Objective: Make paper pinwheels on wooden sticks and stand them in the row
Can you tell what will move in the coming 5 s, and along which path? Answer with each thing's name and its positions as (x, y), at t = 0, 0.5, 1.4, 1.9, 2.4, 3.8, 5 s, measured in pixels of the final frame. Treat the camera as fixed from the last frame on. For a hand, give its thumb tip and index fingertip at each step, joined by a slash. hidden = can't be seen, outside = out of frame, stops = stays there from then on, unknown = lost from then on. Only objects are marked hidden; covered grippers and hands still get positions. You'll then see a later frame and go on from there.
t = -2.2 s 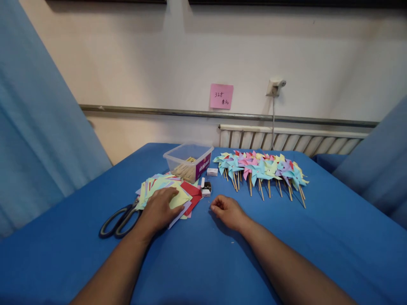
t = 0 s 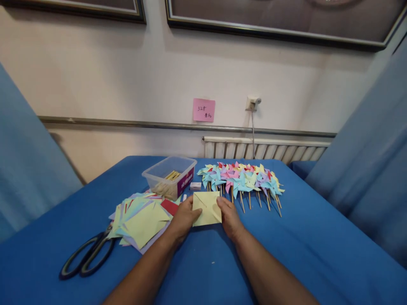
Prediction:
yellow pinwheel paper: (207, 208) (212, 205) (200, 205) (197, 203) (200, 206) (200, 207) (209, 215)
left hand: (206, 210)/(204, 196) (211, 212)/(211, 209) (200, 202)/(201, 199) (198, 203)/(199, 197) (203, 206)/(204, 201) (209, 211)/(209, 201) (209, 217)/(206, 210)
right hand: (217, 199)/(211, 201) (217, 199)/(216, 197) (211, 206)/(212, 201) (203, 219)/(200, 213) (208, 212)/(209, 216) (209, 211)/(211, 215) (207, 214)/(212, 206)

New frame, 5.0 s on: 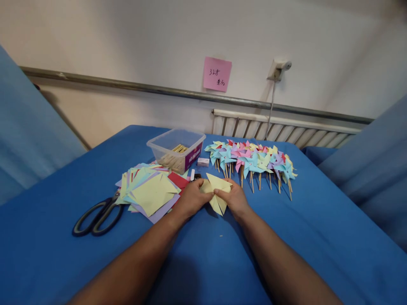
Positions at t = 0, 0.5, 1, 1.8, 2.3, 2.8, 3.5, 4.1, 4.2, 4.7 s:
yellow pinwheel paper: (216, 191) (216, 185) (208, 181) (207, 180) (209, 181) (209, 182) (209, 182) (209, 183) (213, 187) (218, 189)
left hand: (216, 193)/(213, 186) (217, 187)/(219, 187) (210, 183)/(211, 180) (210, 184)/(211, 181) (213, 186)/(213, 184) (214, 187)/(213, 187) (215, 187)/(213, 187) (213, 188)/(213, 189) (215, 191)/(217, 190) (216, 192)/(213, 192)
right hand: (214, 190)/(218, 182) (219, 184)/(222, 179) (223, 188)/(226, 172) (214, 190)/(215, 192) (217, 188)/(219, 192) (218, 187)/(220, 192) (218, 187)/(220, 193) (222, 181)/(221, 184) (225, 179)/(222, 180) (216, 187)/(219, 181)

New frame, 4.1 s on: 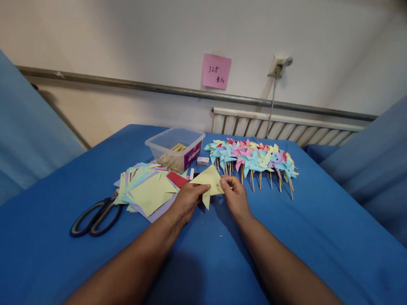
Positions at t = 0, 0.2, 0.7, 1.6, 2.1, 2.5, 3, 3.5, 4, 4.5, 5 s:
yellow pinwheel paper: (209, 182) (213, 186) (217, 188) (210, 181) (207, 179) (211, 181) (213, 182) (213, 183) (213, 183) (215, 192) (217, 185)
left hand: (213, 187)/(213, 188) (215, 191)/(216, 189) (216, 192)/(213, 191) (209, 183)/(209, 176) (207, 183)/(208, 176) (211, 185)/(212, 180) (213, 187)/(211, 187) (214, 187)/(211, 188) (214, 188)/(213, 188) (214, 196)/(217, 193) (215, 188)/(215, 188)
right hand: (222, 181)/(221, 183) (224, 178)/(222, 179) (215, 186)/(219, 180) (224, 183)/(228, 172) (212, 194)/(210, 190) (216, 188)/(218, 192) (216, 188)/(218, 192) (216, 188)/(218, 193) (215, 188)/(218, 193) (218, 188)/(220, 179) (219, 184)/(223, 179)

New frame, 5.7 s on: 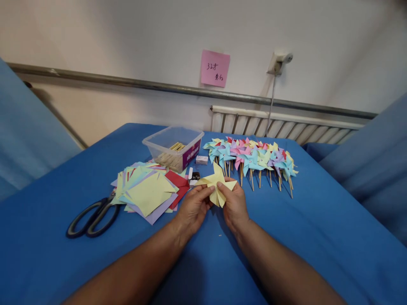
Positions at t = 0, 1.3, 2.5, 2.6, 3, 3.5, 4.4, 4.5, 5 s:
yellow pinwheel paper: (217, 184) (207, 181) (210, 183) (210, 183) (210, 183) (210, 184) (214, 187) stops
left hand: (215, 188)/(215, 187) (207, 181)/(208, 179) (213, 186)/(211, 186) (213, 187)/(212, 186) (214, 188)/(212, 187) (212, 187)/(211, 189) (215, 191)/(212, 189) (216, 191)/(213, 189) (214, 190)/(209, 191)
right hand: (219, 183)/(224, 180) (211, 190)/(213, 190) (214, 186)/(217, 192) (214, 186)/(218, 192) (214, 187)/(219, 193) (214, 186)/(219, 184) (215, 184)/(221, 180) (215, 185)/(221, 180) (220, 181)/(219, 184)

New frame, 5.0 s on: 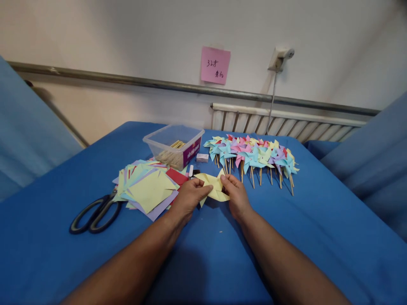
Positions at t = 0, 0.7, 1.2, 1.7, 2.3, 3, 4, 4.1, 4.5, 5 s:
yellow pinwheel paper: (213, 186) (213, 185) (180, 161) (178, 162) (179, 162) (179, 162) (201, 173) stops
left hand: (215, 186)/(209, 188) (216, 188)/(210, 190) (181, 162)/(177, 163) (180, 164)/(177, 165) (181, 164)/(180, 163) (181, 165)/(178, 165) (203, 174)/(198, 178) stops
right hand: (220, 178)/(220, 181) (215, 183)/(218, 178) (209, 184)/(208, 184) (195, 178)/(191, 173) (196, 177)/(193, 169) (199, 170)/(197, 170) (225, 189)/(223, 190) (221, 191)/(221, 192) (221, 194)/(221, 196) (222, 197)/(221, 197)

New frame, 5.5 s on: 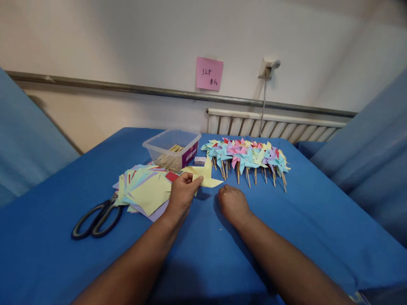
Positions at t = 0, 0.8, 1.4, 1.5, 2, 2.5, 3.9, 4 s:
yellow pinwheel paper: (203, 175) (211, 181) stops
left hand: (205, 177)/(199, 179) (215, 185)/(210, 188) (216, 185)/(211, 187) (216, 185)/(211, 187) (215, 184)/(210, 188) (217, 185)/(211, 188) (215, 188)/(214, 186) (216, 188)/(214, 186)
right hand: (222, 196)/(221, 197) (220, 188)/(216, 188) (222, 187)/(217, 186) (222, 187)/(217, 186) (222, 187)/(218, 187) (222, 187)/(218, 188) (221, 188)/(219, 191) (220, 187)/(221, 185)

